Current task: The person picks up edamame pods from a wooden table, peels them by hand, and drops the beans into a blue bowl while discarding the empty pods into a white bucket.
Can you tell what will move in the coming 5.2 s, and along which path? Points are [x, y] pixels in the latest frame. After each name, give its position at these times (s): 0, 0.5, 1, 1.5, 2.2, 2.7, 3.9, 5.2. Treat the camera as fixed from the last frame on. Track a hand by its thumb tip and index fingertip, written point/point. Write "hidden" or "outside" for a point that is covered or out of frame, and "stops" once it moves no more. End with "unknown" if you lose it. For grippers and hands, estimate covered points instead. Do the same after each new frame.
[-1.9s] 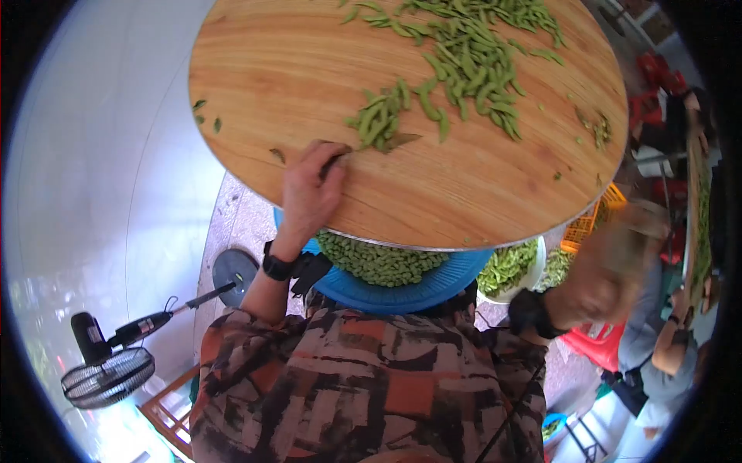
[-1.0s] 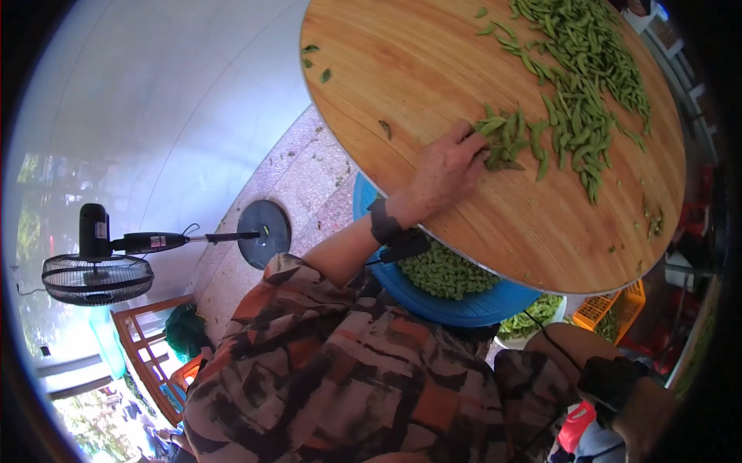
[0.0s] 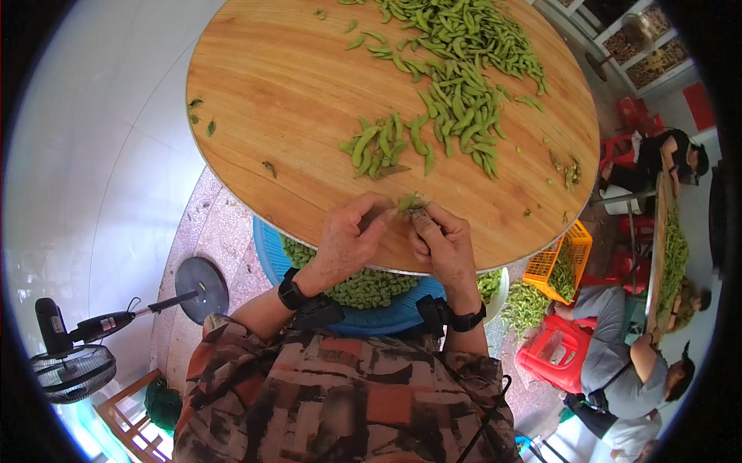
small black-handled knife: [420, 216] [434, 235] [434, 263] [437, 262] [448, 256] [455, 251] [507, 274] [453, 250]
green edamame pod: [407, 204] [420, 224] [415, 246] [419, 239] [415, 245] [426, 251] [471, 285] hidden
brown withered edamame pod: [392, 170] [392, 170] [392, 170] [392, 170] [392, 170] [392, 170] [392, 170] [426, 239]
left hand: [389, 213]/[390, 206] [399, 233]/[400, 225] [396, 242]/[404, 244] [396, 244]/[408, 230] [410, 237]/[407, 260] [420, 249]/[434, 250] [403, 300]/[413, 299] [412, 242]/[416, 245]
right hand: [418, 216]/[407, 218] [428, 233]/[416, 238] [429, 245]/[416, 243] [426, 251]/[423, 244] [427, 261]/[421, 253] [437, 241]/[441, 227] [487, 268]/[486, 256] [439, 247]/[426, 242]

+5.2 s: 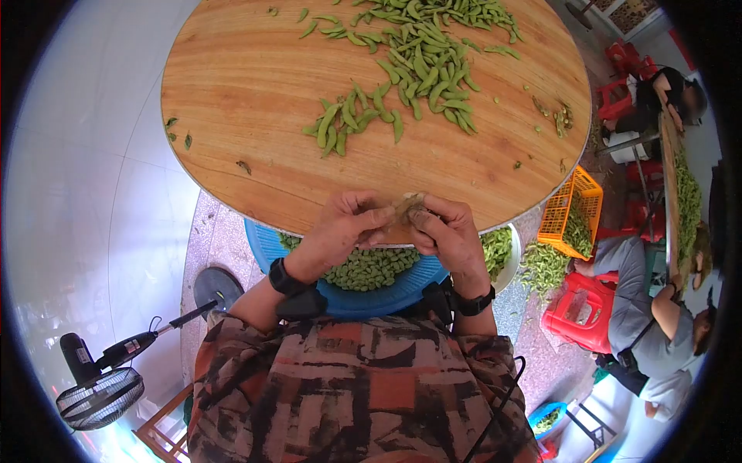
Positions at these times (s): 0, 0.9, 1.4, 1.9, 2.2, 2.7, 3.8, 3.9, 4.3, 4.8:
small black-handled knife: [431, 215] [431, 228] [442, 213] [439, 222] [449, 214] [449, 217] [474, 194] [463, 197] [458, 203] [442, 207]
brown withered edamame pod: [403, 208] [393, 218] [400, 199] [392, 196] [403, 205] [409, 216] [547, 134] stops
green edamame pod: hidden hidden hidden hidden hidden hidden hidden hidden [388, 142] [409, 180]
left hand: [386, 213]/[392, 215] [383, 213]/[392, 225] [380, 187]/[402, 191] [374, 182]/[392, 184] [391, 209]/[403, 216] [399, 221]/[416, 222] [357, 130]/[358, 114] [354, 126]/[353, 113] [382, 157]/[381, 141] [394, 193]/[395, 177]
right hand: [415, 214]/[400, 211] [410, 223]/[403, 230] [426, 209]/[416, 209] [423, 204]/[422, 196] [425, 205]/[428, 192] [427, 207]/[433, 190] [460, 184]/[461, 167] [448, 186]/[448, 171] [440, 194]/[434, 179] [420, 201]/[409, 204]

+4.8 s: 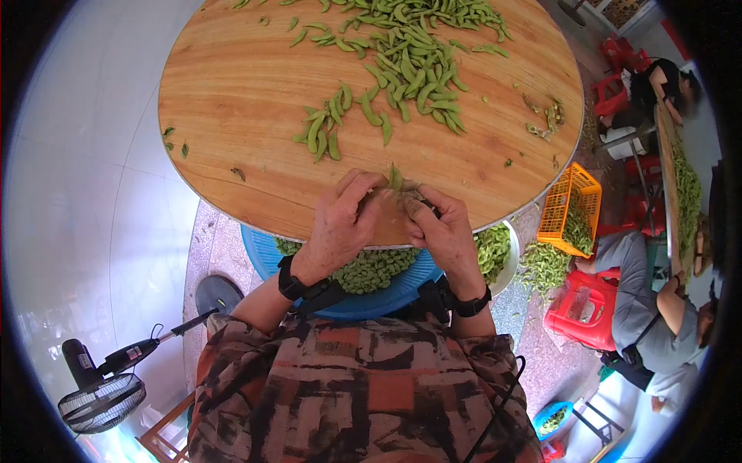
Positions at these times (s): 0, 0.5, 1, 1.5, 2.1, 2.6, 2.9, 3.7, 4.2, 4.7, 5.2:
small black-handled knife: [429, 206] [428, 210] [427, 210] [424, 213] [425, 220] [417, 235] [411, 230] [426, 234] [424, 233] [427, 239] [418, 243]
green edamame pod: [395, 181] [400, 189] [393, 203] [397, 199] [391, 213] [389, 211] [387, 206] [387, 216] [385, 208] [385, 224] [378, 213]
left hand: [382, 194]/[382, 179] [385, 208]/[389, 191] [380, 202]/[382, 197] [390, 200]/[389, 191] [394, 210]/[394, 204] [385, 218]/[369, 215] [377, 206]/[386, 204] [387, 230]/[393, 224] [383, 227]/[380, 223] [385, 237]/[384, 233] [385, 228]/[382, 225]
right hand: [407, 201]/[397, 204] [405, 207]/[393, 199] [412, 209]/[402, 214] [406, 213]/[400, 218] [403, 223]/[392, 223] [403, 227]/[396, 215] [401, 220]/[397, 206] [408, 225]/[403, 214] [402, 232]/[388, 213] [404, 236]/[388, 227] [403, 238]/[392, 221]

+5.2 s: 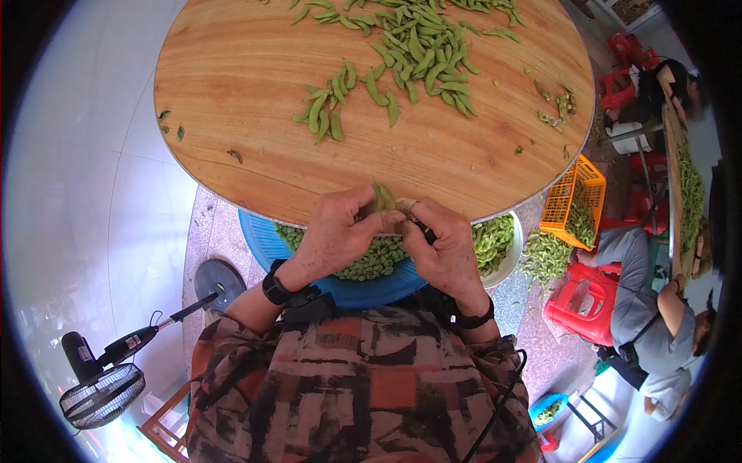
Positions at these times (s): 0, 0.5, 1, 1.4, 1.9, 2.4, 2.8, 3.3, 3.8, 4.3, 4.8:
small black-handled knife: [425, 231] [399, 227] [407, 226] [407, 226] [417, 225] [408, 226] [410, 223] [411, 226] [422, 214] [438, 209] [445, 211]
green edamame pod: [384, 198] [385, 181] [384, 183] [387, 184] [380, 191] [377, 185] [379, 190] [377, 188] [383, 185] [401, 184] [387, 174]
left hand: [391, 214]/[388, 212] [379, 197]/[392, 193] [382, 195]/[404, 188] [383, 193]/[407, 183] [391, 203]/[394, 196] [379, 190]/[388, 196] [373, 196]/[395, 188] [374, 190]/[394, 182] [369, 192]/[385, 174] [381, 196]/[393, 182] [383, 189]/[384, 182]
right hand: [409, 225]/[398, 208] [395, 219]/[393, 210] [402, 211]/[397, 190] [400, 211]/[398, 197] [404, 212]/[401, 204] [397, 214]/[395, 198] [400, 209]/[398, 199] [398, 210]/[399, 203] [398, 205]/[399, 207] [415, 204]/[411, 203] [431, 194]/[434, 175]

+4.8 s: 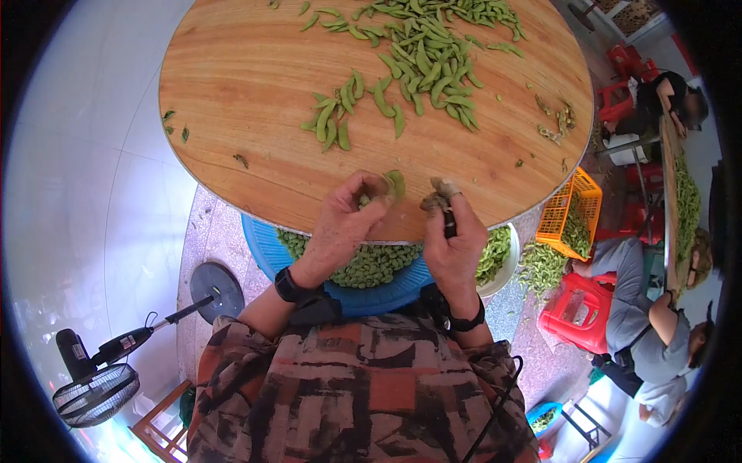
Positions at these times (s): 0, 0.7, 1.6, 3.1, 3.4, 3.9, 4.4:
small black-handled knife: [449, 221] [439, 225] [433, 217] [449, 217] [491, 234] [505, 185] [518, 161]
green edamame pod: [394, 184] [411, 197] [414, 200] [421, 194] [456, 220] [490, 151] [521, 126]
shelled edamame beans: [364, 200] [362, 209] [369, 215] [372, 225] [361, 244] hidden hidden
left hand: [390, 199]/[391, 192] [396, 210]/[391, 200] [395, 217]/[391, 207] [369, 193]/[401, 190] [347, 194]/[396, 217] [345, 142]/[341, 125] [358, 161]/[362, 143]
right hand: [436, 205]/[439, 186] [424, 220]/[418, 211] [419, 216]/[420, 226] [426, 210]/[425, 212] [473, 232]/[470, 239] [497, 171]/[486, 167] [509, 157]/[501, 153]

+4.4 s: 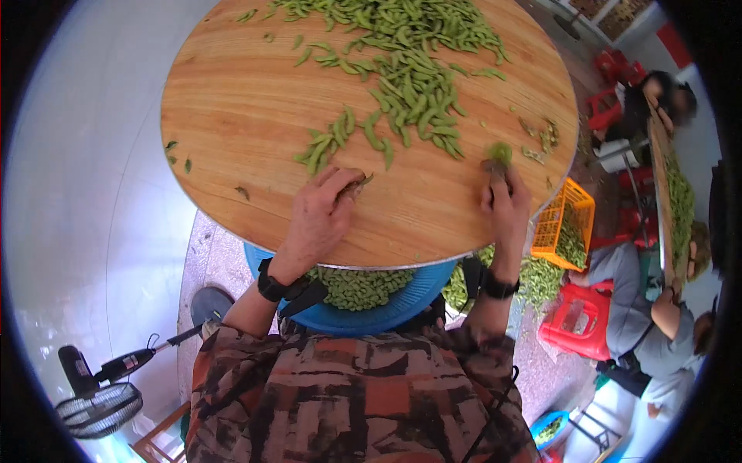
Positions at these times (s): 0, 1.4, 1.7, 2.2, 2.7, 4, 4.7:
small black-handled knife: [501, 185] [425, 228] [425, 229] [536, 169] [524, 147] [421, 237] [425, 240]
green edamame pod: [500, 154] [525, 133] [525, 133] [525, 133] hidden hidden hidden
green edamame pod: [357, 184] [400, 208] [399, 214] [397, 225] [400, 222] stops
left hand: [350, 194]/[354, 178] [391, 217]/[386, 210] [386, 219]/[387, 208] [383, 227]/[393, 218] [385, 224]/[399, 214] [387, 223]/[387, 223] [392, 226]/[390, 221]
right hand: [492, 181]/[485, 178] [407, 223]/[395, 227] [404, 226]/[391, 222] [532, 162]/[538, 150] [525, 149]/[524, 122] [406, 235]/[395, 237] [405, 238]/[407, 245]

